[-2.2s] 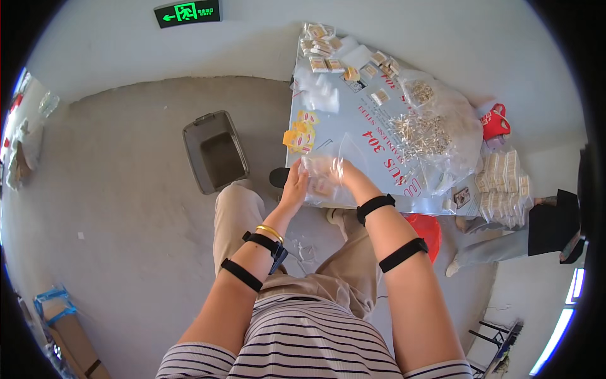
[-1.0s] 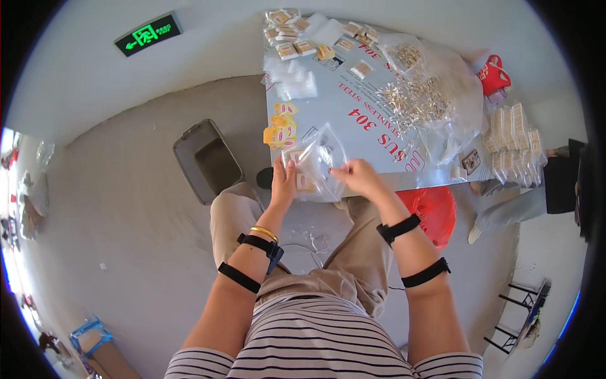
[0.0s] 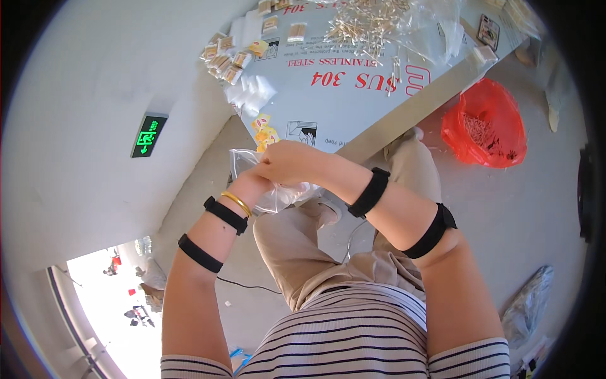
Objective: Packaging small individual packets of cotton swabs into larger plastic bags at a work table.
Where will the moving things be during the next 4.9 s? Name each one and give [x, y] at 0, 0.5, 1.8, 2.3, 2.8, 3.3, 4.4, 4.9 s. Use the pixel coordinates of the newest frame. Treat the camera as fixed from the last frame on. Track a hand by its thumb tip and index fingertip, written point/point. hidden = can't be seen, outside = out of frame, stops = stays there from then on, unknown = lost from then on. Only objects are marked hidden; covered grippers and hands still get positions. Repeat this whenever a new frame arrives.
large clear zip bag: [276, 189] [273, 190] [281, 184] [291, 169] [281, 164] stops
bunch of cotton swab packets: [230, 73] [230, 73] [230, 73] [230, 73] [230, 73] [229, 79] [347, 94] [349, 99]
bunch of yellow-label cotton swab packets: hidden hidden hidden [214, 67] [214, 67] [223, 64] [302, 76] [305, 75]
yellow-label cotton swab packet: hidden hidden hidden hidden hidden hidden [312, 96] [299, 102]
right hand: [260, 170]/[273, 176] [253, 170]/[269, 178] [244, 153]/[259, 162] [266, 137]/[287, 144] [276, 83]/[281, 76] [232, 89]/[231, 65] [359, 110]/[351, 79] [356, 116]/[357, 97]

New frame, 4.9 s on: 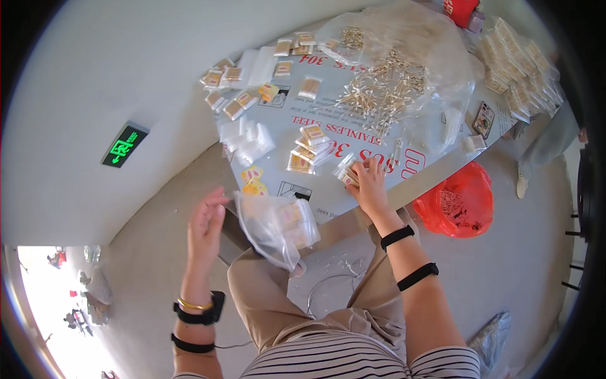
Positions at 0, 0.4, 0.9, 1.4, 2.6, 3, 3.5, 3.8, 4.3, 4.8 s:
large clear zip bag: [278, 226] [290, 240] [277, 239] [292, 235] [284, 228] [290, 235] [263, 244] [263, 244] [272, 242] [288, 229]
bunch of cotton swab packets: [348, 171] [244, 219] [271, 237] [293, 233] hidden hidden hidden hidden hidden hidden
left hand: [222, 208]/[224, 194] [265, 237]/[261, 214] [262, 247]/[255, 212] [264, 247]/[257, 210] [255, 241]/[248, 212] [279, 230]/[282, 226] [272, 230]/[274, 222] [272, 238]/[275, 230] [275, 242]/[276, 232] [279, 246]/[281, 240]
right hand: [349, 187]/[356, 169] [264, 224]/[263, 205] [293, 238]/[288, 227] [291, 216]/[293, 212] [287, 224]/[284, 220] [280, 225]/[310, 215] [269, 224]/[282, 223] [261, 223]/[275, 224] [266, 225]/[281, 234] [311, 138]/[328, 133]

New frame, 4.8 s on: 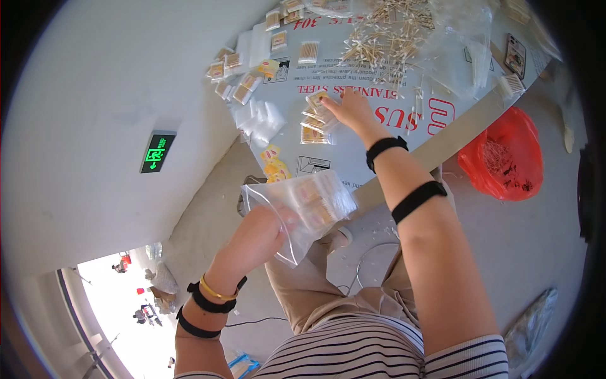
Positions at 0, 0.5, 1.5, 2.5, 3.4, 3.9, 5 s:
large clear zip bag: [301, 208] [295, 212] [289, 267] [293, 215] [321, 205] [305, 213] [310, 196]
bunch of yellow-label cotton swab packets: [320, 104] [329, 97] [252, 236] [277, 209] [319, 192] hidden hidden
left hand: [290, 228]/[294, 221] [267, 230]/[269, 223] [246, 249]/[239, 226] [274, 224]/[260, 195] stops
right hand: [322, 105]/[342, 95] [334, 106]/[339, 102] [274, 238]/[276, 213] [301, 215]/[295, 207] [311, 192]/[305, 181] [310, 190]/[298, 177] [310, 200]/[308, 190]

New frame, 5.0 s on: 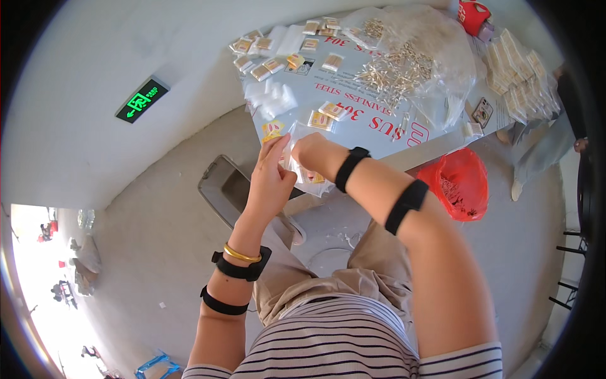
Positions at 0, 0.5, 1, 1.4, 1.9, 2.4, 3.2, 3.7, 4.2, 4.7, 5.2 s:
large clear zip bag: [309, 166] [308, 178] [282, 181] [279, 178] [281, 184] [289, 181] [294, 171] stops
yellow-label cotton swab packet: [332, 111] [332, 111] [332, 111] [323, 111] [312, 120] [334, 130] [350, 144] [359, 130] [336, 126] [335, 140] [338, 137]
yellow-label cotton swab packet: [321, 120] [321, 120] [321, 120] [321, 120] [321, 120] [334, 134] [332, 132] [332, 132] [332, 137] [345, 159] [344, 155]
left hand: [282, 176]/[284, 142] [297, 173]/[302, 170] [294, 182]/[297, 177] [293, 191]/[292, 177] [296, 195]/[294, 181] [302, 187]/[299, 186] [291, 193]/[295, 183] [290, 191]/[297, 179] [291, 189]/[295, 179] [287, 196]/[295, 184] [291, 198]/[296, 187]
right hand: [303, 173]/[301, 166] [311, 157]/[322, 160] [289, 147]/[296, 155] [335, 115]/[339, 129] [315, 127]/[327, 116] [328, 133]/[336, 131] [357, 142]/[352, 131] [354, 136]/[361, 132] [339, 145]/[327, 128] [348, 151]/[347, 136] [342, 179]/[345, 148]

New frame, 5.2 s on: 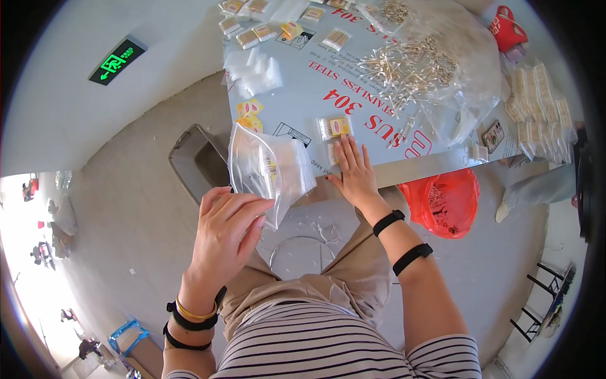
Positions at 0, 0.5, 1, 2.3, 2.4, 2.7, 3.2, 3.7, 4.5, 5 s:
large clear zip bag: [272, 171] [269, 172] [271, 171] [271, 171] [271, 171] [271, 171] [282, 184] [302, 184] [297, 178] [292, 178]
yellow-label cotton swab packet: [334, 127] [334, 127] [337, 135] [410, 218] [413, 223] [385, 286] [242, 175] hidden hidden hidden
yellow-label cotton swab packet: [336, 153] [342, 157] [342, 157] [353, 229] [355, 232] [348, 230] [247, 150] hidden hidden hidden
left hand: [260, 218]/[268, 207] [251, 220]/[262, 211] [274, 251]/[285, 244] [354, 238]/[362, 216] [355, 242]/[364, 220] [352, 264]/[359, 242] [250, 163]/[249, 148] [269, 169]/[269, 138] [268, 163]/[271, 126] [264, 161]/[261, 124]
right hand: [329, 177]/[340, 143] [345, 144]/[342, 120] [345, 141]/[336, 121] [406, 226]/[397, 205] [409, 234]/[400, 211] [377, 291]/[376, 270] [244, 183]/[245, 162] [289, 170]/[292, 165] [295, 145]/[289, 126] [285, 152]/[279, 138]

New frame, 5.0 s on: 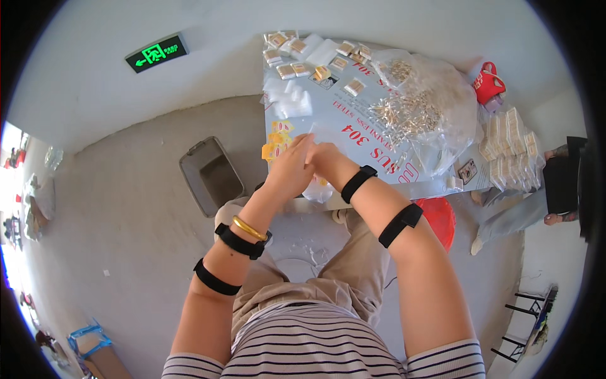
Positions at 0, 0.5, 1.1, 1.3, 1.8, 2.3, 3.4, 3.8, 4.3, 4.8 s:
cotton swab packet: [286, 71] [286, 71] [285, 75] [284, 68] [265, 103] [294, 144] [308, 157] [309, 157] hidden hidden
cotton swab packet: [300, 69] [300, 69] [301, 71] [299, 66] [321, 89] [330, 139] [316, 167] [321, 177] hidden hidden
left hand: [308, 162]/[311, 135] [279, 114]/[274, 106] [285, 77]/[271, 76] [285, 77]/[279, 77] [264, 97]/[285, 89] [270, 127]/[285, 112] [304, 172]/[298, 143] stops
right hand: [309, 167]/[305, 156] [318, 134]/[312, 149] [300, 80]/[304, 77] [299, 74]/[309, 71] [321, 101]/[311, 96] [329, 148]/[321, 141] [313, 166]/[319, 163] [308, 155]/[313, 150] [315, 155]/[314, 141] [318, 155]/[312, 148]

